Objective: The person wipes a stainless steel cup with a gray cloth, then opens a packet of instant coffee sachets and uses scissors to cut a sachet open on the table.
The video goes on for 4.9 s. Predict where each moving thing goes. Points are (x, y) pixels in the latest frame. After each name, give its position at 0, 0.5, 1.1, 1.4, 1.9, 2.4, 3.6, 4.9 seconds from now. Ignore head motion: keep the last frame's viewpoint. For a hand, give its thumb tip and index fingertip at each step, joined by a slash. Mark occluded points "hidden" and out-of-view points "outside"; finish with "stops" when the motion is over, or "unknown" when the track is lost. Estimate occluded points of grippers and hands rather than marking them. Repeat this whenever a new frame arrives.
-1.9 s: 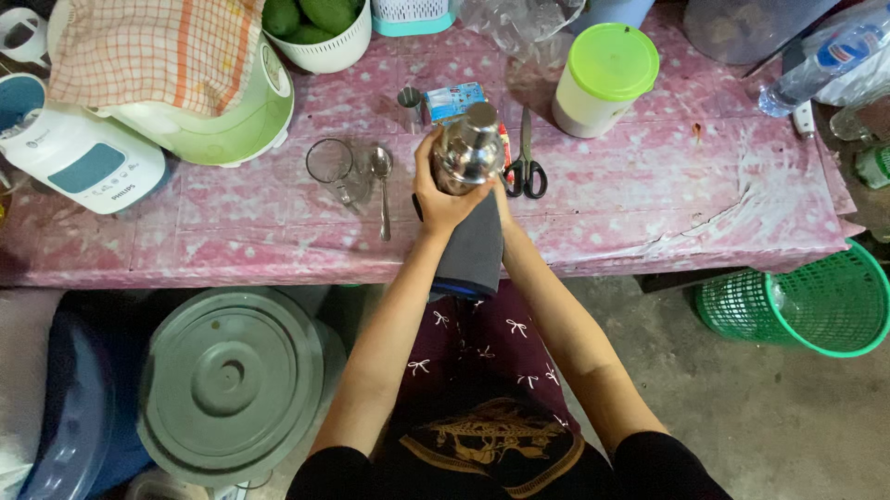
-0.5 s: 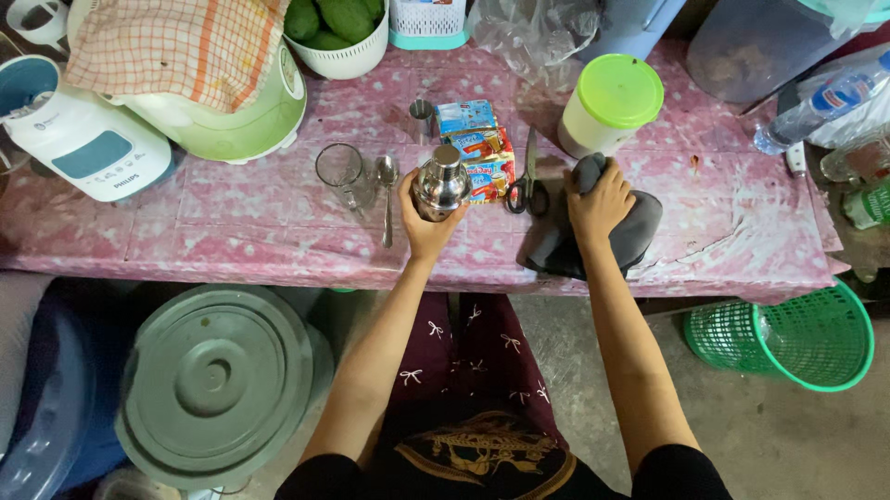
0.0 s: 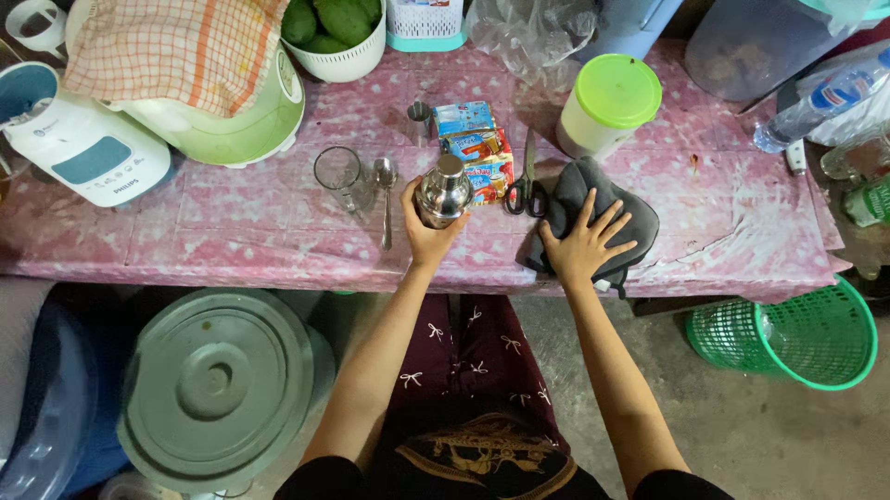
steel cocktail shaker lid with strainer: (446, 183) (444, 187) (444, 195) (440, 198) (438, 193) (438, 191) (524, 178) (497, 200)
gray cloth with blue underside: (595, 222) (609, 217) (613, 210) stops
right hand: (540, 225)/(597, 188) (563, 221)/(599, 180) (531, 197)/(563, 158) (461, 189)/(478, 145) (413, 198)/(451, 129) (421, 187)/(430, 167) (555, 178)/(530, 170) (553, 226)/(544, 230)

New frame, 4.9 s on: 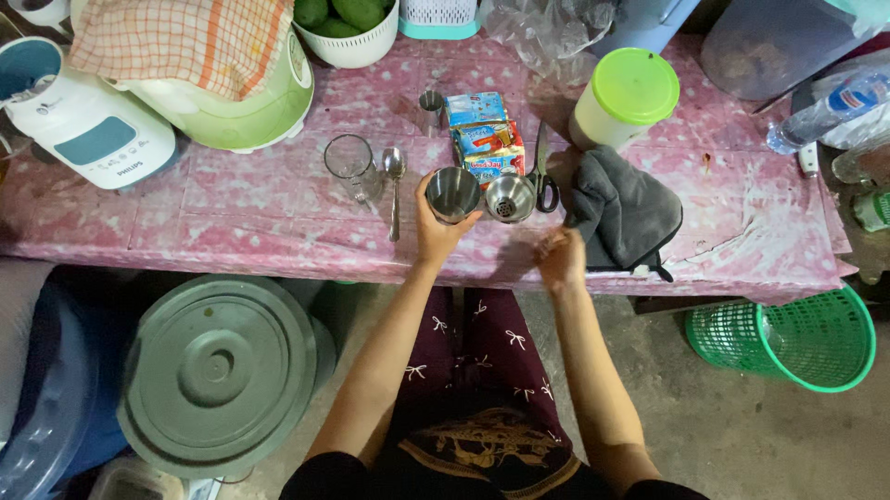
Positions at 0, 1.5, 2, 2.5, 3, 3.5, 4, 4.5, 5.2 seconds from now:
steel cocktail shaker lid with strainer: (509, 199) (509, 199) (512, 203) (536, 222) (525, 210) (529, 213) (534, 218) (527, 225) (517, 216)
gray cloth with blue underside: (623, 211) (616, 220) (619, 217) (591, 232) (627, 220) (586, 246) (542, 285) (536, 301) (578, 298)
left hand: (480, 214)/(435, 175) (537, 234)/(474, 207) (537, 221)/(491, 192) (552, 255)/(519, 193) (534, 235)/(526, 169) (524, 226)/(533, 180) (518, 217)/(541, 200) (520, 223)/(538, 214) (509, 232)/(526, 213)
right hand: (561, 228)/(552, 232) (578, 215)/(604, 201) (577, 203)/(590, 187) (620, 194)/(636, 184) (552, 213)/(545, 201) (542, 229)/(531, 209) (532, 230)/(525, 227) (536, 221)/(525, 222) (511, 245)/(504, 227)

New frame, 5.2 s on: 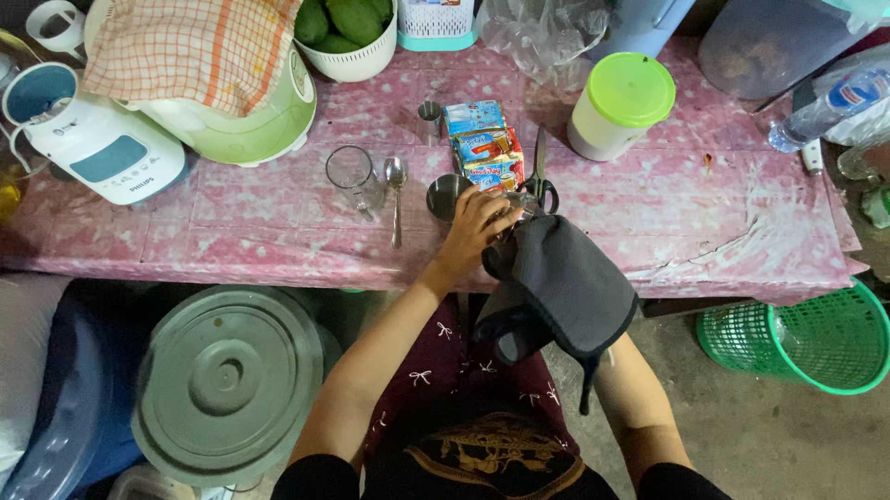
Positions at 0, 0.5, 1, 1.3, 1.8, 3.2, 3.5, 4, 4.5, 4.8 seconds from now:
steel cocktail shaker lid with strainer: (512, 215) (496, 208) (479, 171) (475, 168) (482, 154) (498, 158) (478, 139) (486, 128) (483, 138) (471, 132)
gray cloth with blue underside: (559, 289) (571, 266) (553, 202) (566, 177) (565, 161) (518, 229) (538, 196) (519, 167) stops
left hand: (506, 231)/(521, 212) (497, 212)/(493, 184) (499, 200)/(462, 143) (502, 194)/(474, 130) (500, 187)/(482, 116) (502, 180)/(501, 125) (501, 169)/(474, 118) (493, 137)/(470, 118) (485, 138)/(465, 128) (465, 136)/(461, 134)
right hand: (502, 243)/(495, 225) (504, 229)/(510, 207) (565, 148)/(573, 135) (518, 174)/(500, 150) (500, 163)/(497, 157) (521, 156)/(512, 156) (567, 116)/(558, 117) (551, 126)/(548, 101) (525, 146)/(533, 112) (504, 172)/(505, 141)

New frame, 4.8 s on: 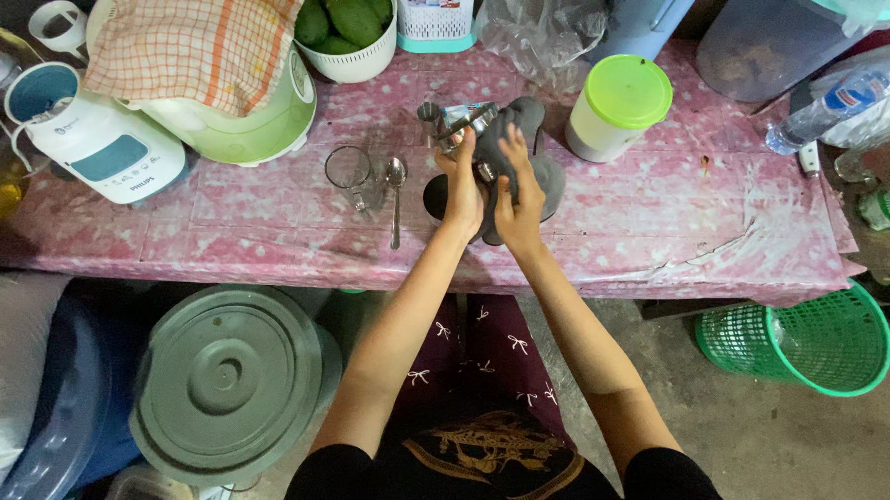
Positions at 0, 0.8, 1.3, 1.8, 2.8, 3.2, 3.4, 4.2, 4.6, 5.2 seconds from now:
steel cocktail shaker lid with strainer: (470, 133) (486, 135) (526, 167) (547, 197) (476, 183) (477, 184) (481, 187) (501, 192) (505, 190) (511, 190)
gray cloth with blue underside: (520, 169) (501, 211) (513, 244) (517, 254) (507, 219) (503, 230) (518, 217) (504, 237) stops
left hand: (464, 138)/(459, 135) (496, 162)/(457, 121) (536, 212)/(501, 138) (543, 237)/(530, 171) (501, 204)/(475, 152) (502, 207)/(484, 162) (500, 213)/(488, 165) (501, 221)/(514, 160) (497, 217)/(521, 165) (497, 195)/(532, 160)
right hand: (502, 174)/(504, 143) (538, 155)/(527, 137) (539, 162)/(527, 149) (538, 161)/(524, 155) (506, 196)/(500, 169) (507, 244)/(487, 196) (510, 234)/(491, 210) (520, 228)/(494, 208) (523, 227)/(503, 205) (522, 227)/(507, 200)

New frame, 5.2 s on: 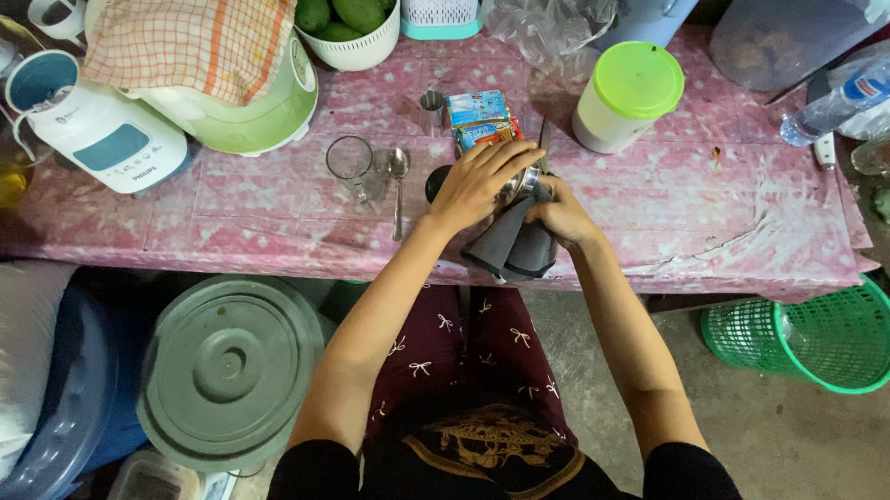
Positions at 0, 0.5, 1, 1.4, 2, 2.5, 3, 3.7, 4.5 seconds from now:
steel cocktail shaker lid with strainer: (517, 182) (511, 187) (496, 171) (478, 155) (473, 152) (474, 157) (499, 155) (501, 197) (504, 197)
steel cocktail shaker cup: (437, 185) (437, 185) (437, 185) (437, 185) (437, 185) (437, 185) (437, 185) (447, 190) (452, 194)
gray cloth with blue underside: (512, 236) (519, 237) (542, 211) (642, 203) (634, 201) (631, 202) (631, 202) (631, 202) (643, 206)
left hand: (504, 187)/(539, 151) (504, 188)/(535, 170) (507, 184)/(506, 147) (500, 181)/(462, 130) (499, 181)/(455, 127) (500, 186)/(452, 134) (517, 185)/(479, 128) (485, 213)/(429, 150) (474, 228)/(395, 166)
right hand: (529, 219)/(514, 192) (546, 206)/(528, 176) (580, 188)/(564, 155) (648, 173)/(635, 138) (602, 192)/(630, 150) (544, 189)/(579, 130) (480, 191)/(534, 119) (488, 221)/(523, 169) (569, 188)/(636, 145)

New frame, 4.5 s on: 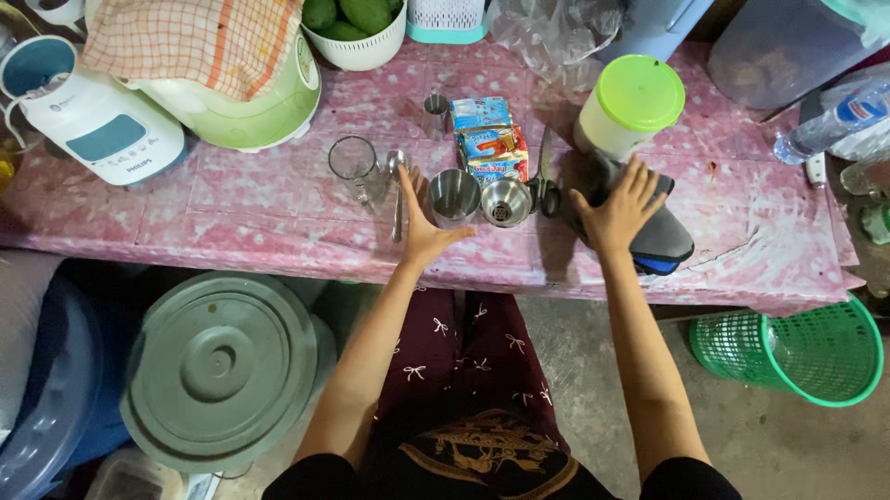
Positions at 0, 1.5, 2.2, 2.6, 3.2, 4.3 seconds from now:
steel cocktail shaker cup: (453, 197) (458, 195) (443, 186) (446, 186) (459, 177) (457, 153)
gray cloth with blue underside: (640, 217) (554, 225) (546, 219) (511, 244) (508, 262) (489, 219)
left hand: (474, 232)/(397, 167) (478, 207)/(471, 157) (463, 206)/(474, 161) (455, 204)/(484, 170) (471, 198)/(498, 175) (486, 161)/(495, 137)
right hand: (567, 197)/(635, 157) (512, 224)/(498, 181) (498, 228)/(476, 191) (486, 245)/(478, 209) (506, 214)/(494, 201) (512, 177)/(503, 175)

